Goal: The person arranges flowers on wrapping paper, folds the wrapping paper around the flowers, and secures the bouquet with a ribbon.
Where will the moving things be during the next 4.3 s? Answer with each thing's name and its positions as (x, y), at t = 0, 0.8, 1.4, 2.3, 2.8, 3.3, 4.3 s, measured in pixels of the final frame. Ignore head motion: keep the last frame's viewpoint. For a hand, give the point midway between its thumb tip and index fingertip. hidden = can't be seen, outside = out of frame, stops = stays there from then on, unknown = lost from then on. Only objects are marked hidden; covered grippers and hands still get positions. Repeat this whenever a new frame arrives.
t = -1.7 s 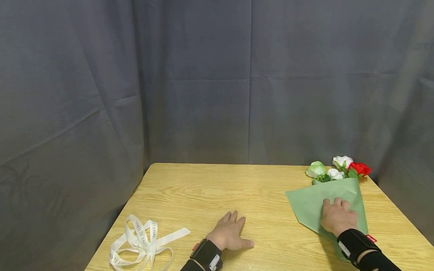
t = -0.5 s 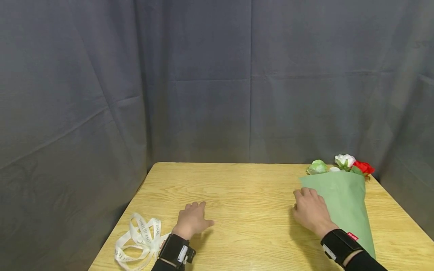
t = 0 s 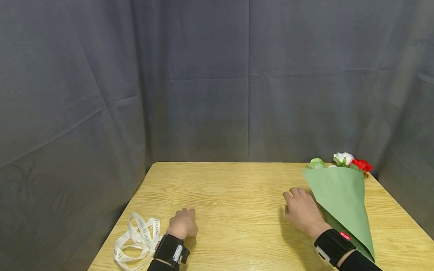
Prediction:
white printed ribbon: (144, 243) (150, 244) (162, 245) (163, 246) (166, 246) (179, 248) (194, 240)
left hand: (197, 220) (222, 213) (253, 204) (257, 213) (254, 216) (261, 219) (262, 221)
right hand: (283, 197) (271, 207) (251, 213) (265, 204) (279, 207) (269, 209) (274, 218)

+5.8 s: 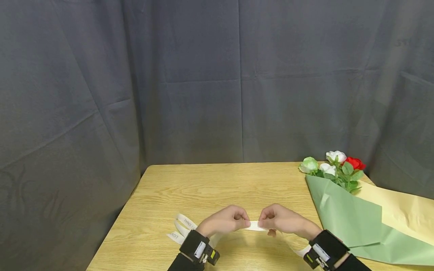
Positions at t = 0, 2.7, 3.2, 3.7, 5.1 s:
white printed ribbon: (254, 226) (259, 220) (254, 237) (249, 240) (253, 238)
left hand: (247, 220) (166, 208) (172, 221) (169, 229) (223, 202)

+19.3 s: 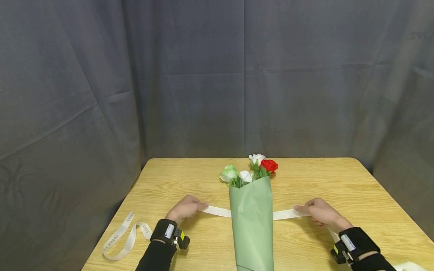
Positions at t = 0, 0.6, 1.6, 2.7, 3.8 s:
left hand: (205, 204) (191, 197) (198, 165) (206, 150) unknown
right hand: (298, 206) (305, 208) (303, 194) (294, 187) unknown

